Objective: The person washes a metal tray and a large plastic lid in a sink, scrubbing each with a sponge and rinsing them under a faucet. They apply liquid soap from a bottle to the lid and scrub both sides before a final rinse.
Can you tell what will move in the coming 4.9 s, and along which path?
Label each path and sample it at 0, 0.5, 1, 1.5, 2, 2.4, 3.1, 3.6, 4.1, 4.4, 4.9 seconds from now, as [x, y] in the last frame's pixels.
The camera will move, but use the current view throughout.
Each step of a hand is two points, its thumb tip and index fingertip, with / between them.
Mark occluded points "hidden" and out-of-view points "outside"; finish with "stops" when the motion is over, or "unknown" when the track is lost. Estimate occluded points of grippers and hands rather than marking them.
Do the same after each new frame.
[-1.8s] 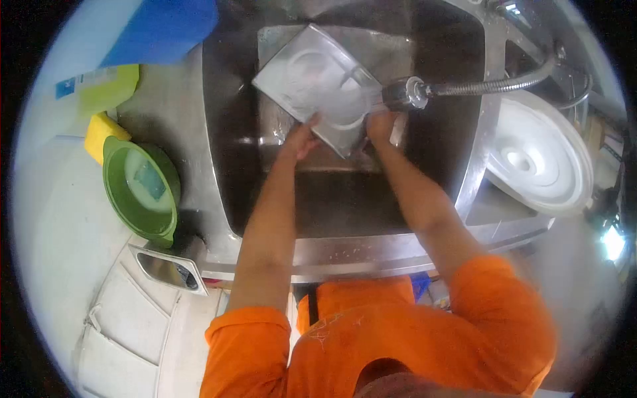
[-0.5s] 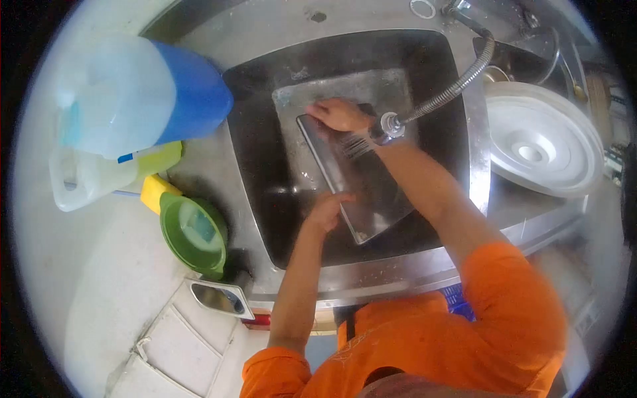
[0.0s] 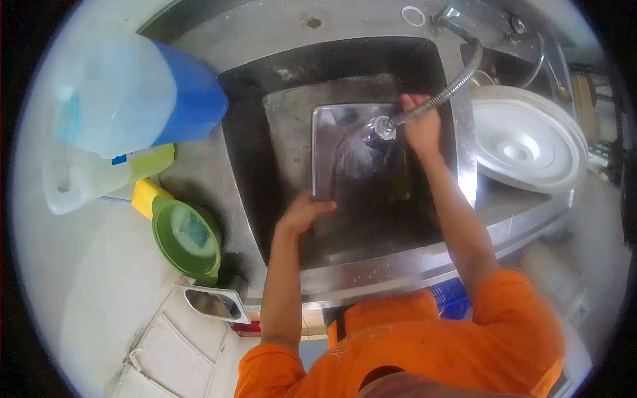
rectangular metal tray: [358, 169] [343, 154] [347, 159] [339, 161] [341, 173] [340, 178] [332, 193] [536, 202] [583, 235] [582, 218] [574, 183]
flexible faucet with spray head: [381, 129] [344, 112] [363, 145] [373, 155] [413, 158] [378, 147] [416, 118] [410, 120] [404, 121] stops
left hand: [333, 201]/[326, 191] [328, 184]/[321, 186] [336, 170]/[331, 168] [328, 178]/[318, 160] [357, 193]/[376, 170] [361, 191]/[382, 172] [329, 267]/[338, 230] [525, 315]/[531, 293] [580, 204]/[589, 194] [570, 169]/[569, 167] [589, 167]/[597, 160]
right hand: [405, 97]/[406, 97] [360, 110]/[360, 108] [374, 131]/[377, 130] [391, 137]/[390, 136] [422, 150]/[421, 147] [387, 135]/[387, 133] [444, 139]/[445, 128] [560, 244]/[548, 217] [578, 258]/[579, 249] [583, 232]/[581, 223] [585, 192]/[586, 189]

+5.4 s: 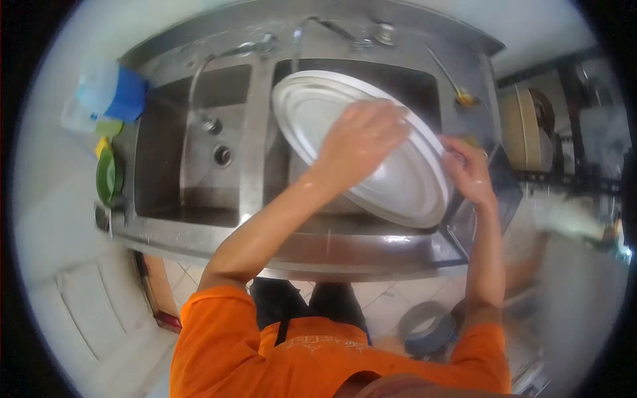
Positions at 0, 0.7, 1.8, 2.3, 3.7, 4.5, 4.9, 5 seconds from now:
large white plastic lid: [360, 154] [359, 154] [151, 229] [140, 182] [171, 159] stops
large white plastic lid: [383, 99] [349, 82] [336, 139] stops
jug of blue liquid soap: [112, 92] [112, 92] [112, 92] [112, 92] [116, 95] [131, 114] [119, 100] [123, 96]
pink scrubbing sponge: hidden hidden hidden hidden [151, 128] [149, 160] [157, 153] [158, 156]
left hand: [387, 139]/[401, 128] [320, 165]/[309, 140] [81, 231]/[93, 211] [91, 197]/[85, 168] [90, 76]/[94, 76] [121, 135]/[120, 137] [88, 81]/[92, 82] [89, 64]/[95, 63]
right hand: [439, 154]/[437, 135] [361, 107]/[363, 92] [76, 319]/[71, 299] [194, 228]/[196, 204] [148, 124]/[155, 114] [153, 138]/[147, 144] [154, 149]/[159, 139] [154, 159]/[154, 143]

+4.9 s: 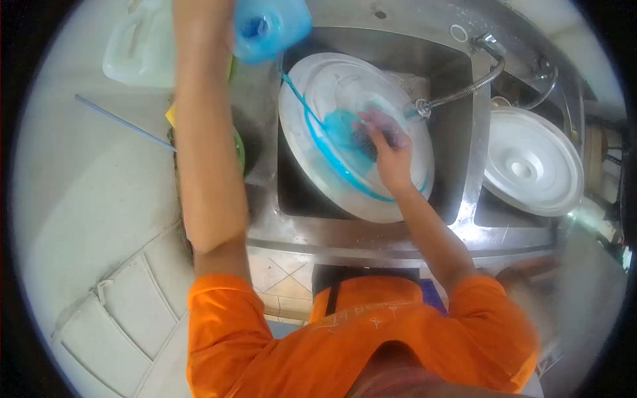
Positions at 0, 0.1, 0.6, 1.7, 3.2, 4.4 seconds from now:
jug of blue liquid soap: [269, 26] [268, 22] [257, 11] stops
pink scrubbing sponge: [372, 133] [383, 140] [339, 80] [332, 76] [358, 81] [414, 138]
left hand: outside outside [302, 104]/[256, 81] [304, 135]/[282, 126] [306, 136]/[284, 124] [307, 137]/[286, 124]
right hand: [368, 127]/[368, 111] [369, 142]/[371, 119] [330, 86]/[327, 70] [327, 83]/[318, 70] [349, 83]/[344, 78] [404, 137]/[410, 128]

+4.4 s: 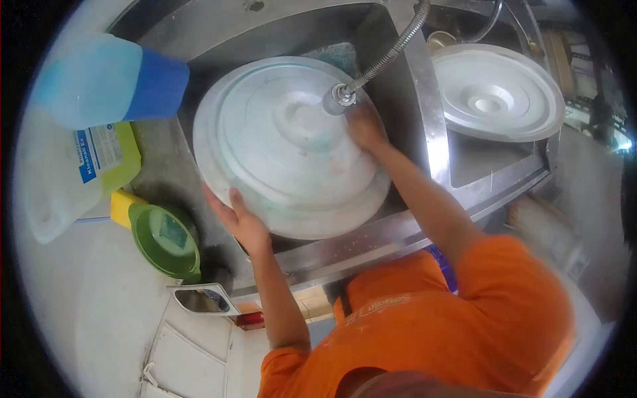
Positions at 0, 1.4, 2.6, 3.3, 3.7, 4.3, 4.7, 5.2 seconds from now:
large white plastic lid: [292, 145] [294, 156] [274, 156] [270, 157] [269, 158] [267, 159] stops
pink scrubbing sponge: [356, 114] [357, 99] [302, 170] [280, 195] [333, 171] [380, 150] [373, 173] [267, 76]
right hand: [345, 118]/[348, 105] [351, 99]/[353, 98] [302, 186]/[296, 167] [282, 207]/[269, 180] [331, 177]/[329, 151] [378, 149]/[385, 136] [374, 168]/[375, 158] [265, 76]/[261, 72]

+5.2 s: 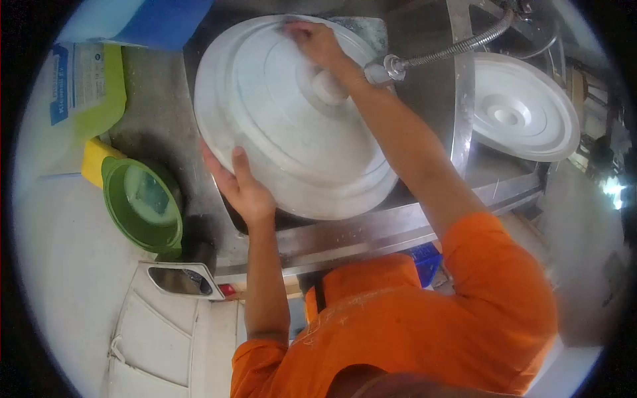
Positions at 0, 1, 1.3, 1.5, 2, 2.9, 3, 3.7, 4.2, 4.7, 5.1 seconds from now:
large white plastic lid: [297, 117] [301, 109] [301, 110] [298, 111] [288, 114] stops
pink scrubbing sponge: [295, 30] [346, 75] [308, 76] [325, 59] [310, 99] [339, 69] [328, 85] [330, 67] [317, 95] [344, 99] [343, 112]
right hand: [293, 29]/[288, 25] [348, 76]/[344, 68] [313, 77]/[309, 77] [324, 61]/[323, 65] [310, 109]/[311, 99] [326, 69]/[334, 73] [327, 76]/[331, 75] [324, 61]/[334, 63] [315, 87]/[324, 92] [344, 89]/[345, 89] [346, 112]/[347, 109]

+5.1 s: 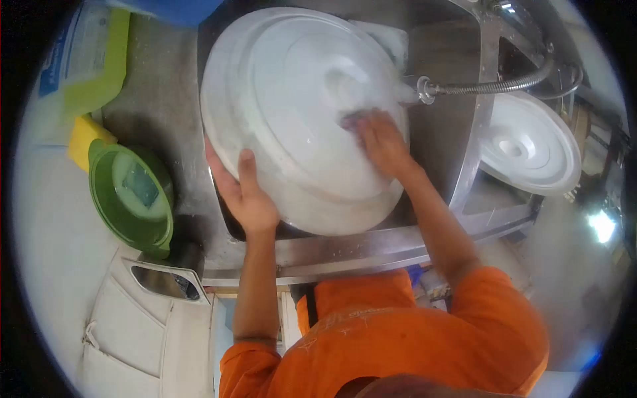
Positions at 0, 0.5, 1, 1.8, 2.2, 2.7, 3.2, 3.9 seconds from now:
large white plastic lid: [305, 119] [304, 120] [308, 120] [317, 117] [320, 117] [323, 116] [321, 115] [306, 121]
pink scrubbing sponge: [356, 122] [393, 110] [352, 121] [357, 97] [341, 97] [326, 102] [328, 34] [411, 103]
left hand: [246, 148]/[213, 127] [248, 147]/[216, 126] [248, 145]/[216, 125] [248, 146]/[217, 127] [247, 146]/[216, 128] [246, 145]/[217, 128] [246, 148]/[214, 130] [219, 154]/[211, 133]
right hand: [361, 124]/[360, 120] [382, 108]/[385, 104] [353, 130]/[350, 116] [357, 92]/[360, 78] [348, 100]/[338, 75] [317, 117]/[318, 85] [321, 31]/[322, 16] [398, 95]/[409, 63]

